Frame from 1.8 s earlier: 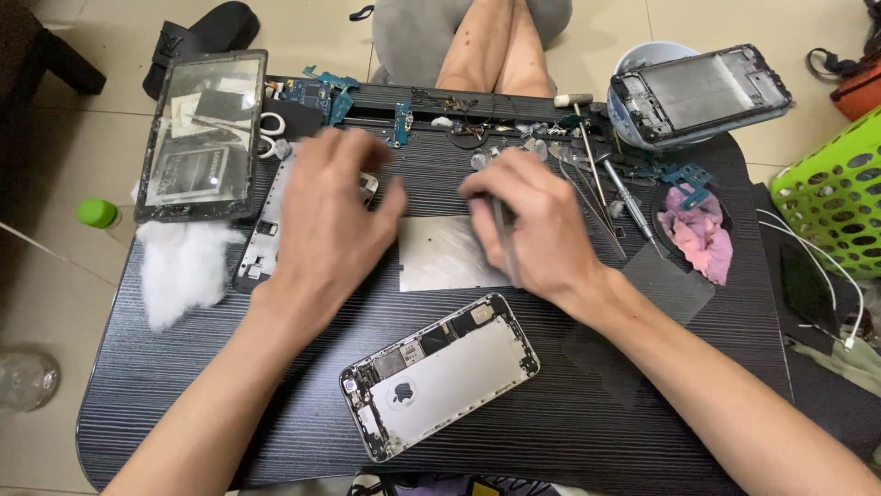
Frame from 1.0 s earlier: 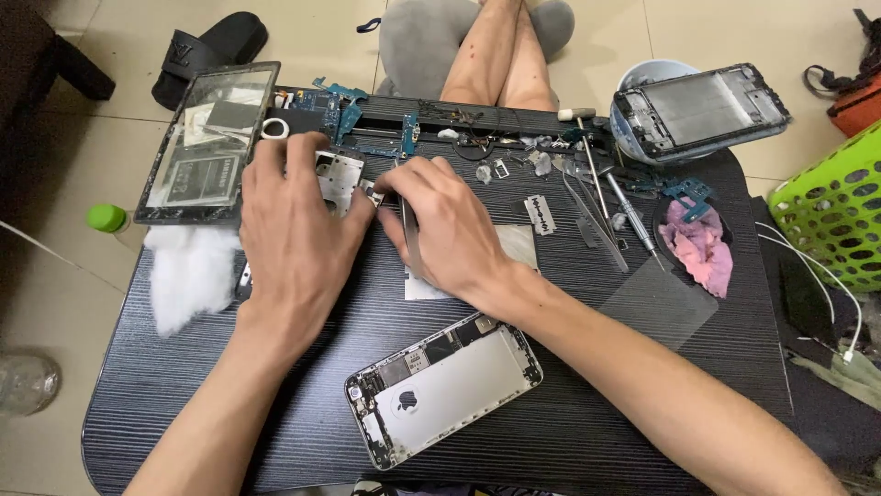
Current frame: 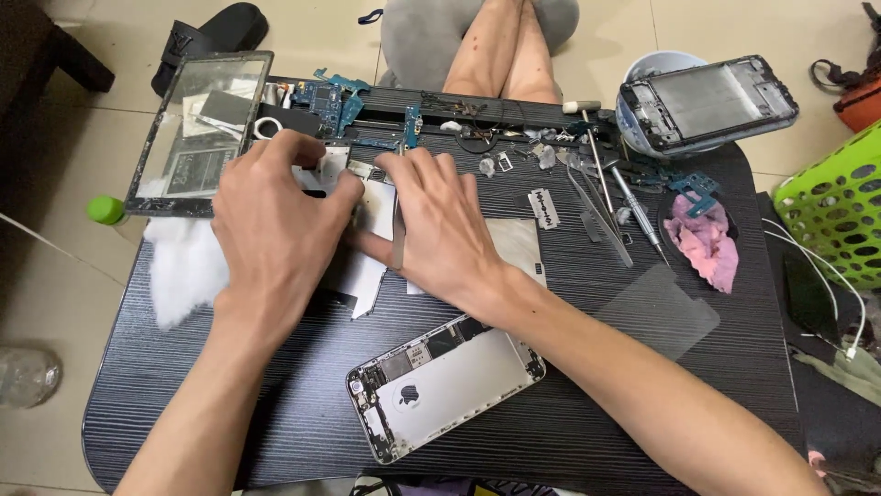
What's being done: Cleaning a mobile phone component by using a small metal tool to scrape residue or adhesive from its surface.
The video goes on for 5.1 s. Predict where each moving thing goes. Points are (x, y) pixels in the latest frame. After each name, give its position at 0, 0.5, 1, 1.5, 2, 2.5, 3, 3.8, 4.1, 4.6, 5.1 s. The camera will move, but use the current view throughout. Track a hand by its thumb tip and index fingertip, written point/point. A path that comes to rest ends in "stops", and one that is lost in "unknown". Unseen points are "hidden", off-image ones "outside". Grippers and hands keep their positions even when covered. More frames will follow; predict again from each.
metal tweezers: (398, 231) (400, 218) (397, 209) (474, 164) (557, 163) (573, 159) (593, 186) (577, 197) (622, 191) (626, 194) (578, 204)
silver phone midframe with cutouts: (324, 200) (319, 200) (321, 198) (321, 196) (306, 225) stops
white-bezel phone screen: (361, 241) (363, 241) (359, 255) (418, 218) (486, 204) (498, 193) (477, 166) (481, 163) (458, 153) (455, 154) (461, 161)
notched metal shield plate: (366, 245) (368, 244) (363, 258) (418, 220) (487, 204) (499, 195) (480, 168) (497, 191) (518, 202) (536, 246) (520, 254)
left hand: (343, 182)/(320, 158) (344, 185)/(322, 161) (342, 182)/(319, 159) (343, 185)/(323, 161) (384, 173)/(381, 156) (487, 192)/(493, 163) (485, 189)/(473, 141) (463, 159)/(482, 150) (423, 145)/(446, 141) (479, 183)/(462, 141) (481, 180)/(471, 150)
right hand: (353, 235)/(378, 164) (356, 247)/(391, 157) (358, 252)/(398, 168) (453, 174)/(474, 130) (532, 151)/(560, 124) (561, 131)/(578, 125) (555, 145)/(534, 152) (510, 173)/(562, 134) (559, 165)/(596, 145) (561, 186)/(581, 165) (553, 192)/(540, 173)

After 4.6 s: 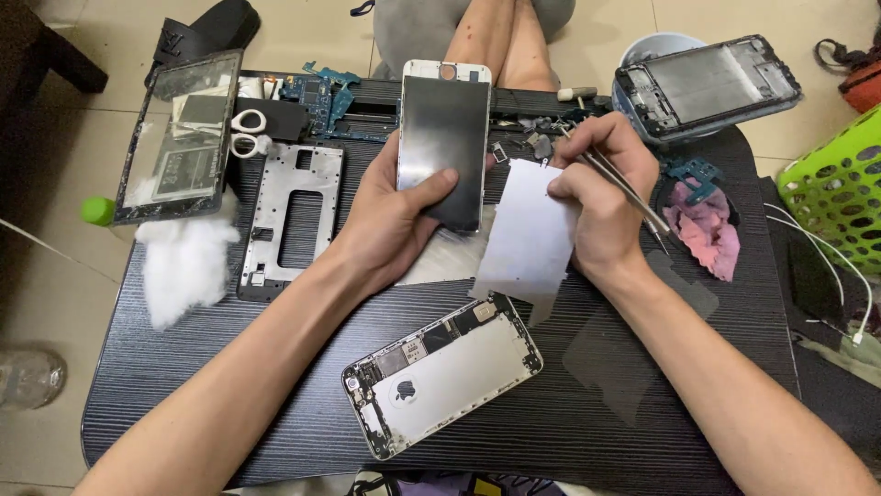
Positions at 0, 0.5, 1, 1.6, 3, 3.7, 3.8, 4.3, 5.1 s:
metal tweezers: (619, 182) (571, 194) (574, 177) (579, 180) (557, 186) (502, 230) (502, 230) (541, 208) (564, 185)
rectangular silver backlight sheet: (454, 256) (454, 256) (454, 256) (454, 256) (454, 256) (457, 253) (457, 254) (467, 249) (454, 172)
white-bezel phone screen: (443, 145) (449, 152) (459, 162) (470, 164) (396, 134) (369, 129) (368, 129) (373, 131) (426, 153)
notched metal shield plate: (527, 237) (512, 246) (510, 250) (510, 250) (526, 239) (559, 260) stops
left hand: (468, 174)/(450, 131) (469, 170)/(459, 140) (474, 177)/(470, 146) (469, 170)/(471, 146) (386, 161)/(373, 121) (338, 125)/(360, 118) (340, 122)/(362, 120) (328, 131)/(358, 130) (443, 171)/(412, 142)
right hand: (553, 175)/(573, 153) (545, 182)/(532, 162) (547, 140)/(563, 124) (560, 122)/(554, 120) (495, 215)/(522, 160) (463, 284)/(469, 219) (463, 289)/(472, 220) (492, 231)/(492, 189) (502, 177)/(515, 159)

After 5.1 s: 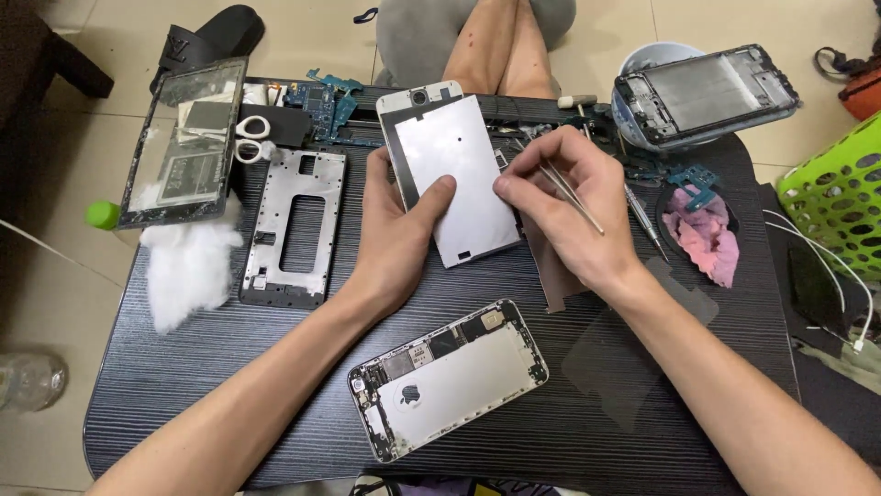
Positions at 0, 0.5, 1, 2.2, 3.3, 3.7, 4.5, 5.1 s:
metal tweezers: (566, 192) (526, 207) (514, 216) (547, 204) (500, 150) (533, 160) (532, 194) (540, 255)
rectangular silver backlight sheet: (458, 179) (435, 178) (431, 174) (427, 169) (409, 150) hidden hidden (417, 183)
notched metal shield plate: (553, 262) (553, 262) (553, 262) (552, 247) (454, 211) (445, 198) (430, 187) (456, 150)
left hand: (446, 177)/(416, 148) (419, 166)/(409, 144) (417, 166)/(407, 145) (410, 152)/(401, 133) (467, 195)/(443, 145) (452, 184)/(434, 145) (427, 167)/(401, 146) (419, 157)/(405, 144)
right hand: (504, 183)/(517, 165) (473, 229)/(483, 171) (467, 237)/(470, 188) (528, 216)/(523, 171) (456, 133)/(467, 106) (481, 152)/(508, 114) (473, 210)/(506, 172) (497, 199)/(513, 201)

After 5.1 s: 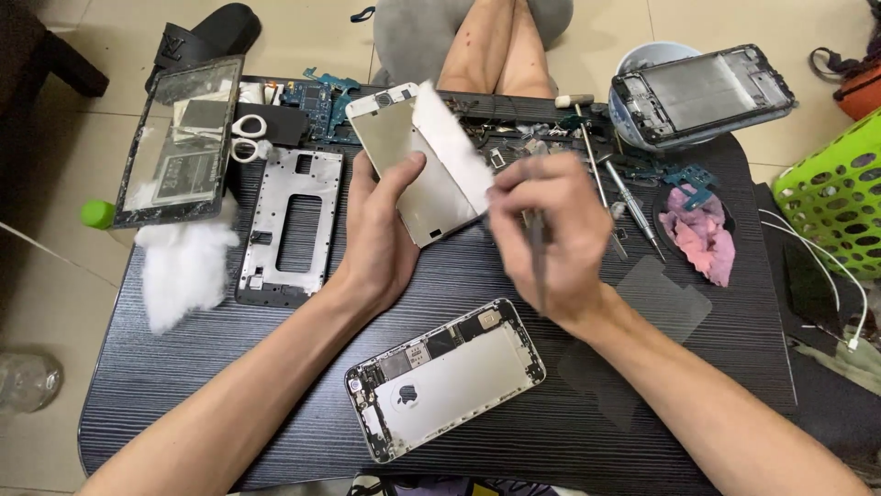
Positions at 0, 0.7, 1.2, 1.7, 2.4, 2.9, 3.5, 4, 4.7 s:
metal tweezers: (537, 255) (469, 252) (467, 257) (468, 262) (476, 266) (478, 263) (473, 263) (468, 263) (542, 213)
rectangular silver backlight sheet: (413, 182) hidden hidden hidden hidden hidden hidden hidden (444, 215)
notched metal shield plate: (452, 149) (424, 177) (425, 175) (427, 176) (428, 178) (426, 176) (431, 177) (430, 176) (435, 146)
left hand: (415, 157)/(401, 143) (407, 160)/(409, 144) (420, 164)/(414, 149) (422, 162)/(412, 155) (421, 163)/(415, 157) (418, 160)/(412, 156) (419, 164)/(418, 154) (420, 167)/(415, 151) (422, 148)/(411, 146)
right hand: (494, 198)/(509, 201) (431, 253)/(438, 232) (422, 249)/(430, 235) (425, 249)/(433, 241) (431, 246)/(442, 243) (428, 244)/(441, 236) (426, 244)/(437, 240) (426, 246)/(434, 244) (515, 173)/(518, 170)

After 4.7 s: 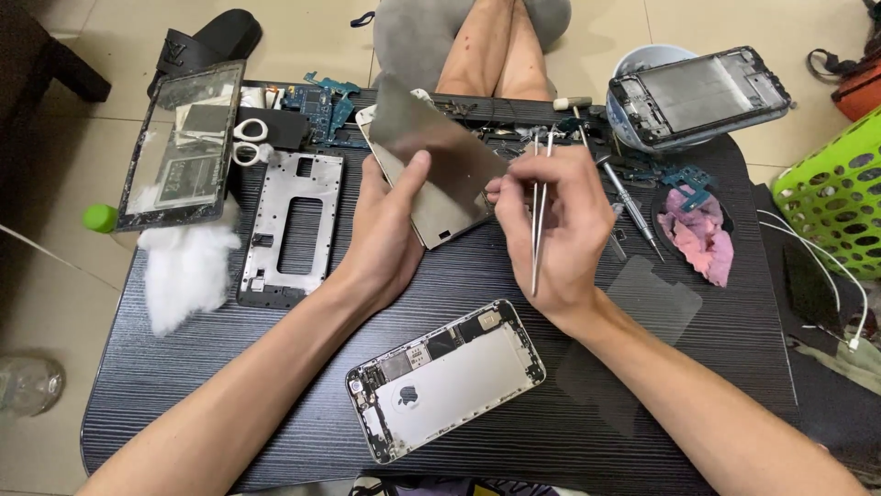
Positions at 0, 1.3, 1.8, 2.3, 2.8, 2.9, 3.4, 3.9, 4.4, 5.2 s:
metal tweezers: (540, 214) (550, 207) (556, 203) (549, 210) (507, 230) (492, 241) (517, 208) (501, 211) stops
rectangular silver backlight sheet: (443, 216) (400, 180) (394, 172) (392, 166) hidden hidden hidden hidden hidden hidden
notched metal shield plate: (434, 149) (444, 142) (439, 142) (437, 150) (424, 164) (424, 164) (425, 171) (422, 168) (423, 166) (413, 167)
left hand: (421, 150)/(410, 149) (425, 162)/(403, 146) (418, 164)/(399, 146) (420, 162)/(402, 147) (409, 141)/(407, 142) (410, 141)/(407, 141) (401, 163)/(400, 144) (432, 171)/(407, 143) (442, 174)/(409, 144) (407, 147)/(397, 136)
right hand: (513, 175)/(515, 171) (500, 190)/(521, 150) (514, 197)/(518, 156) (506, 178)/(514, 160) (457, 203)/(463, 201) (442, 216)/(448, 214) (480, 199)/(487, 166) (472, 227)/(465, 167) (469, 224)/(461, 170) (453, 218)/(459, 182)

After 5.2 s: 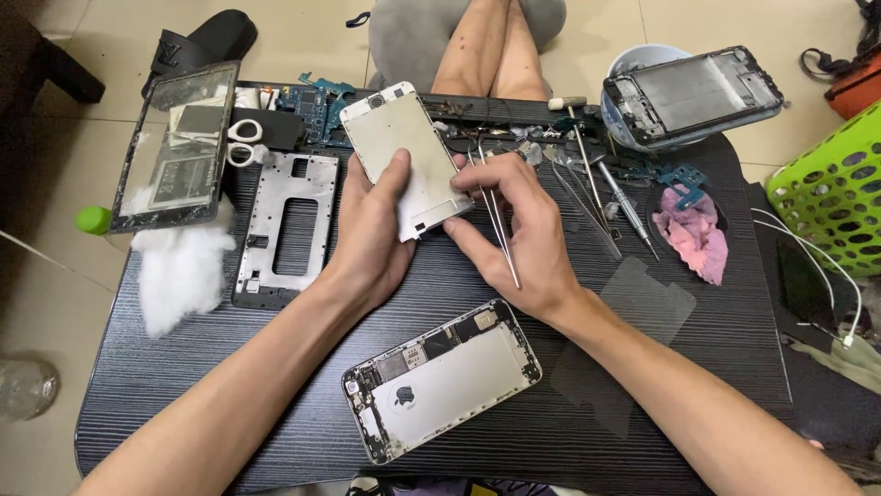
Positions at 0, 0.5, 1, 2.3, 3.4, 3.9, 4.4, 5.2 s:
metal tweezers: (496, 218) (489, 229) (461, 254) (476, 249) (508, 200) (555, 197) (516, 210) (508, 231)
white-bezel phone screen: (406, 161) (405, 161) (405, 162) (409, 162) (415, 161) (420, 163) (410, 158) (421, 177)
notched metal shield plate: (409, 167) (408, 168) (407, 168) (411, 168) (418, 167) (423, 169) (413, 165) (422, 183)
left hand: (402, 147)/(392, 136) (368, 120)/(369, 132) (351, 135)/(424, 124) (413, 173)/(397, 145) (412, 166)/(403, 138) (426, 166)/(416, 136) (392, 167)/(381, 138) (422, 176)/(394, 138)
right hand: (449, 218)/(454, 182) (435, 236)/(444, 197) (423, 236)/(416, 231) (445, 215)/(437, 217) (470, 186)/(479, 158) (520, 148)/(502, 146) (518, 178)/(491, 172) (562, 186)/(567, 184)

